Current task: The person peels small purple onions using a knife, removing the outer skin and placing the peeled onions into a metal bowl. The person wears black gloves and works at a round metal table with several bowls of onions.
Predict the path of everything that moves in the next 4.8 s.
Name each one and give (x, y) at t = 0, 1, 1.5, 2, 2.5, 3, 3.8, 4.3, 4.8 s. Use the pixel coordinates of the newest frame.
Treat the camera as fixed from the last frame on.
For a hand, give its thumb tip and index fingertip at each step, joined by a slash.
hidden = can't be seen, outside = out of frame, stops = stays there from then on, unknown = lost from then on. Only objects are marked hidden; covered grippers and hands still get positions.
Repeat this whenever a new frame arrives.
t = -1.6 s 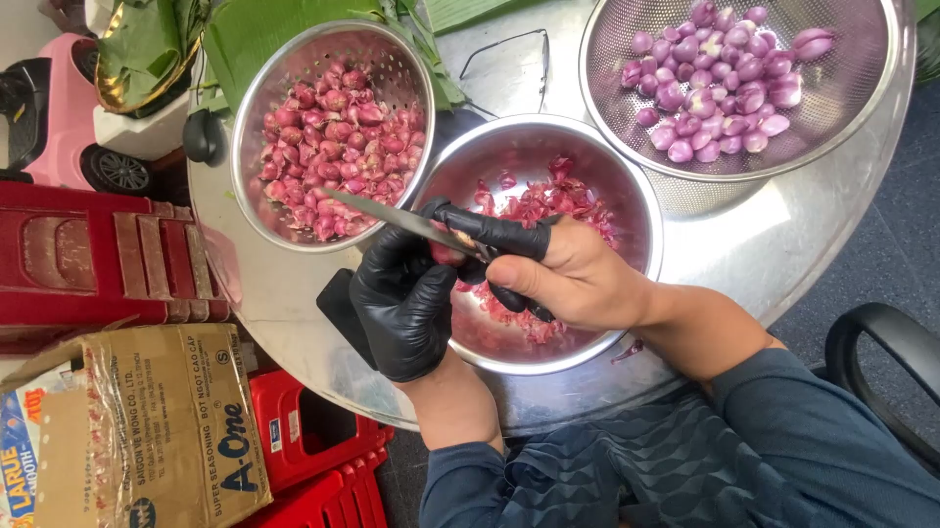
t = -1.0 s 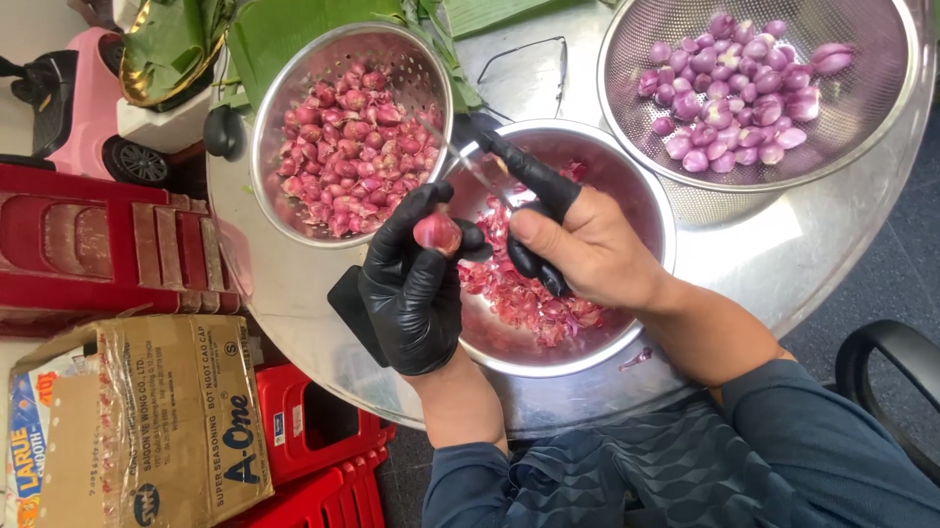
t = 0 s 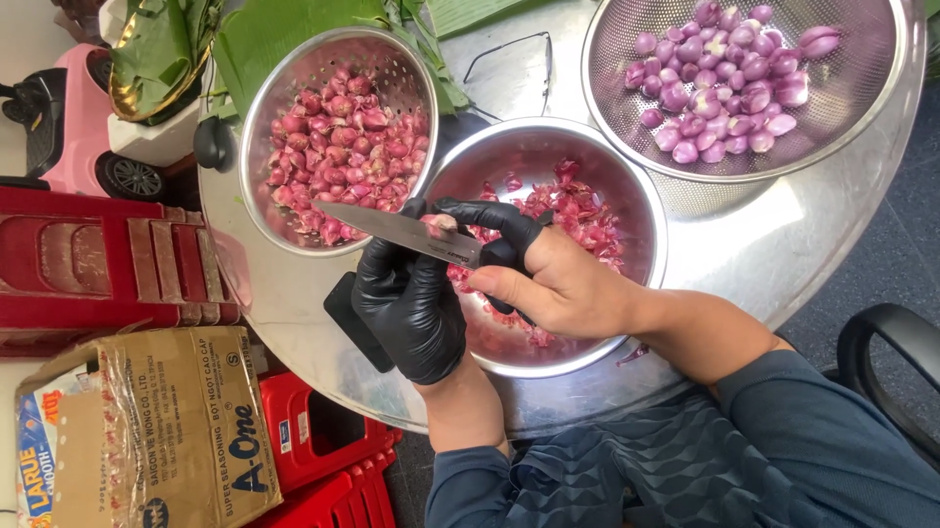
kitchen knife with black handle: (433, 242) (460, 219) (454, 216) (452, 199) (461, 190) (430, 246) (432, 246) (460, 183) (458, 206)
small purple onion: (438, 227) (460, 233) (457, 237) (453, 229) (414, 236) (425, 226) (432, 227) (417, 231) (431, 238)
left hand: (455, 241)/(416, 219) (463, 248)/(427, 223) (464, 249)/(431, 221) (455, 246)/(420, 212) (410, 249)/(394, 197) (429, 241)/(401, 204) (424, 241)/(402, 210) (420, 249)/(386, 198) (435, 249)/(405, 215)
right hand: (472, 276)/(437, 216) (495, 253)/(462, 219) (495, 255)/(466, 221) (494, 240)/(467, 200) (499, 232)/(494, 236) (488, 278)/(468, 264) (495, 272)/(477, 282) (502, 232)/(494, 261) (485, 266)/(465, 176)

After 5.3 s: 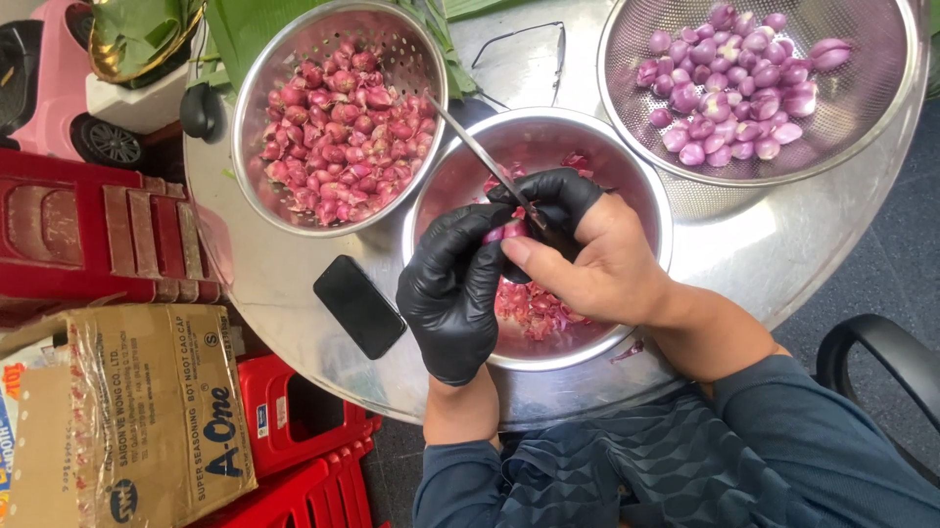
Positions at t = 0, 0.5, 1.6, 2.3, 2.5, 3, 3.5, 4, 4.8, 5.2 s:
kitchen knife with black handle: (504, 180) (494, 186) (456, 288) (487, 233) (500, 230) (516, 235) (509, 226) (443, 272) (448, 259) (454, 236)
small purple onion: (507, 233) (508, 230) (505, 344) (527, 312) (530, 303) (515, 304) (479, 255) (433, 235) (452, 236) (456, 229)
left hand: (493, 240)/(487, 217) (488, 233)/(492, 206) (419, 313)/(418, 289) (434, 342)/(441, 341) (413, 338)/(413, 328) (525, 327)/(489, 279) (487, 254)/(469, 227) (458, 222)/(442, 195) (457, 232)/(436, 202) (453, 248)/(430, 216)
right hand: (509, 242)/(506, 204) (514, 237)/(506, 196) (499, 334)/(461, 302) (536, 307)/(499, 281) (541, 299)/(523, 297) (528, 304)/(504, 296) (550, 261)/(509, 213) (497, 293)/(474, 234) (496, 290)/(479, 243) (498, 269)/(466, 231)

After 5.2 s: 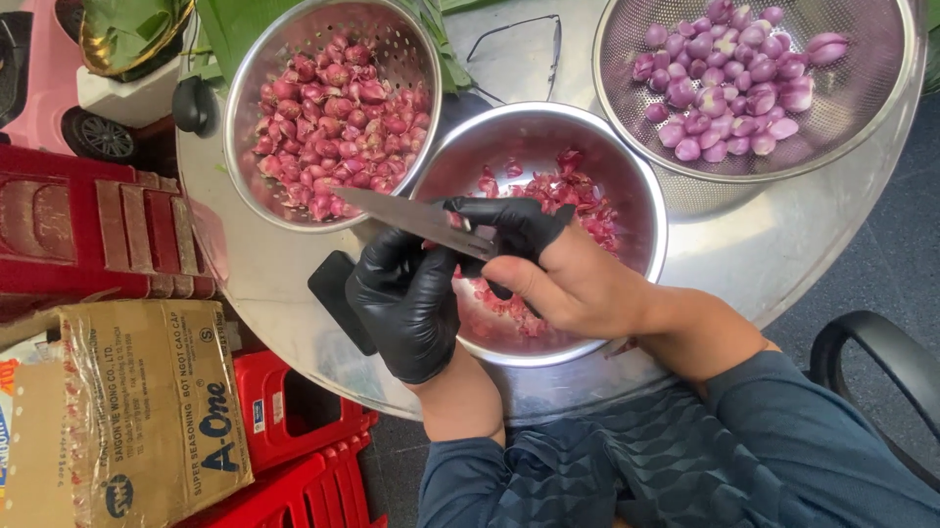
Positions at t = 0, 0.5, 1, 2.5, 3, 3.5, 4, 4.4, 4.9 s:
small purple onion: (448, 226) hidden hidden (424, 224) (432, 225) (436, 224) (421, 226) (430, 220) (430, 223)
left hand: (445, 245)/(421, 213) (424, 246)/(406, 213) (444, 238)/(419, 215) (431, 245)/(411, 215) (418, 235)/(399, 208) (418, 229)/(404, 206) (423, 229)/(409, 204) (432, 219)/(413, 196) (434, 195)/(417, 178)
right hand: (489, 266)/(457, 228) (498, 278)/(455, 217) (504, 268)/(472, 282) (508, 266)/(453, 232) (505, 274)/(472, 293) (497, 282)/(447, 217) (498, 285)/(450, 224) (504, 274)/(452, 243) (504, 266)/(491, 302)

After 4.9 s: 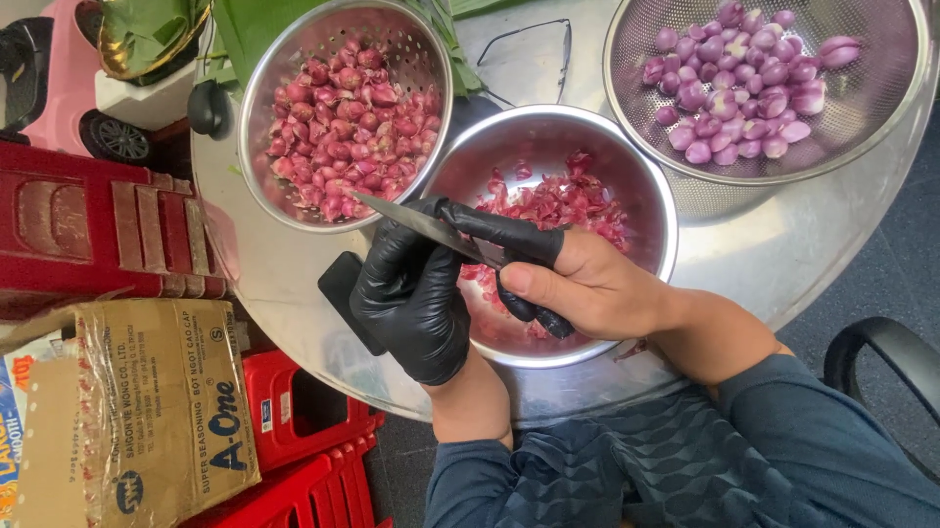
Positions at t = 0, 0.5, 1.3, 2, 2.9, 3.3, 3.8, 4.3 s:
kitchen knife with black handle: (458, 242) (462, 234) (465, 235) (462, 247) (460, 237) (469, 230) (502, 176) (488, 206)
small purple onion: (440, 225) (440, 228) (441, 233) (440, 240) (441, 238) (450, 232) (422, 226) (419, 218)
left hand: (443, 198)/(427, 181) (438, 225)/(413, 203) (458, 225)/(427, 206) (444, 224)/(417, 203) (440, 234)/(422, 214) (446, 229)/(422, 208) (418, 247)/(404, 212) (423, 234)/(397, 201)
right hand: (513, 268)/(499, 303) (508, 260)/(514, 306) (508, 263)/(508, 304) (514, 281)/(496, 312) (516, 273)/(483, 273) (522, 270)/(485, 265) (538, 220)/(520, 238) (525, 237)/(495, 258)

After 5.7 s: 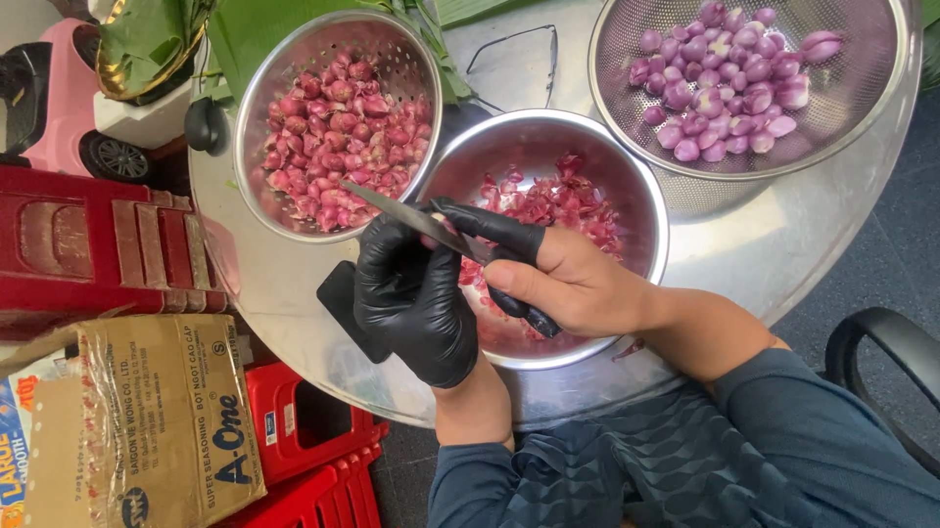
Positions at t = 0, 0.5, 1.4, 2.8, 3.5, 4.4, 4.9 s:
kitchen knife with black handle: (445, 238) (454, 226) (483, 184) (474, 208) (454, 239) (468, 233) (471, 242)
left hand: (447, 224)/(412, 221) (448, 226)/(413, 220) (437, 236)/(402, 203) (420, 238)/(401, 208) (441, 232)/(421, 214) (432, 231)/(418, 219) (425, 241)/(408, 229)
right hand: (487, 266)/(490, 307) (490, 256)/(499, 299) (521, 218)/(486, 191) (514, 242)/(481, 246) (503, 274)/(488, 278) (506, 255)/(497, 297) (504, 263)/(488, 298)

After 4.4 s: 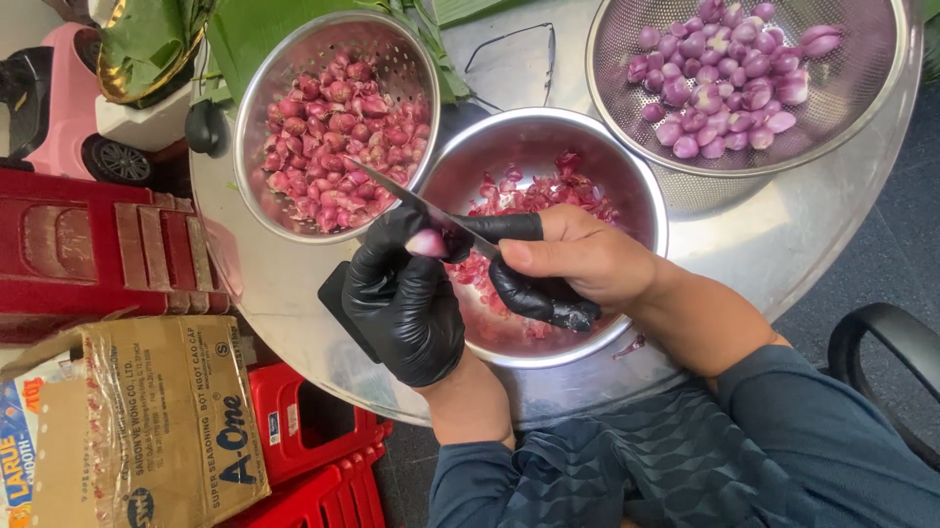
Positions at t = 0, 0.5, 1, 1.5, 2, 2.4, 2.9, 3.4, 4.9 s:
kitchen knife with black handle: (463, 230) (465, 239) (465, 242) (454, 238) (442, 249) (461, 226) (448, 232) (466, 198) (444, 253)
small purple onion: (427, 243) (427, 239) (425, 238) (417, 233) (423, 231) (428, 230) (422, 230) stops
left hand: (426, 229)/(411, 217) (419, 239)/(402, 227) (418, 238)/(397, 227) (419, 232)/(395, 221) (435, 233)/(407, 229) (425, 231)/(396, 215) (413, 235)/(394, 211) (408, 238)/(395, 207) (402, 239)/(392, 210)
right hand: (500, 252)/(492, 294) (498, 260)/(482, 295) (494, 265)/(476, 274) (501, 273)/(471, 265) (493, 279)/(500, 316) (504, 261)/(500, 300) (499, 266)/(485, 292) (510, 235)/(499, 269) (502, 277)/(495, 312)

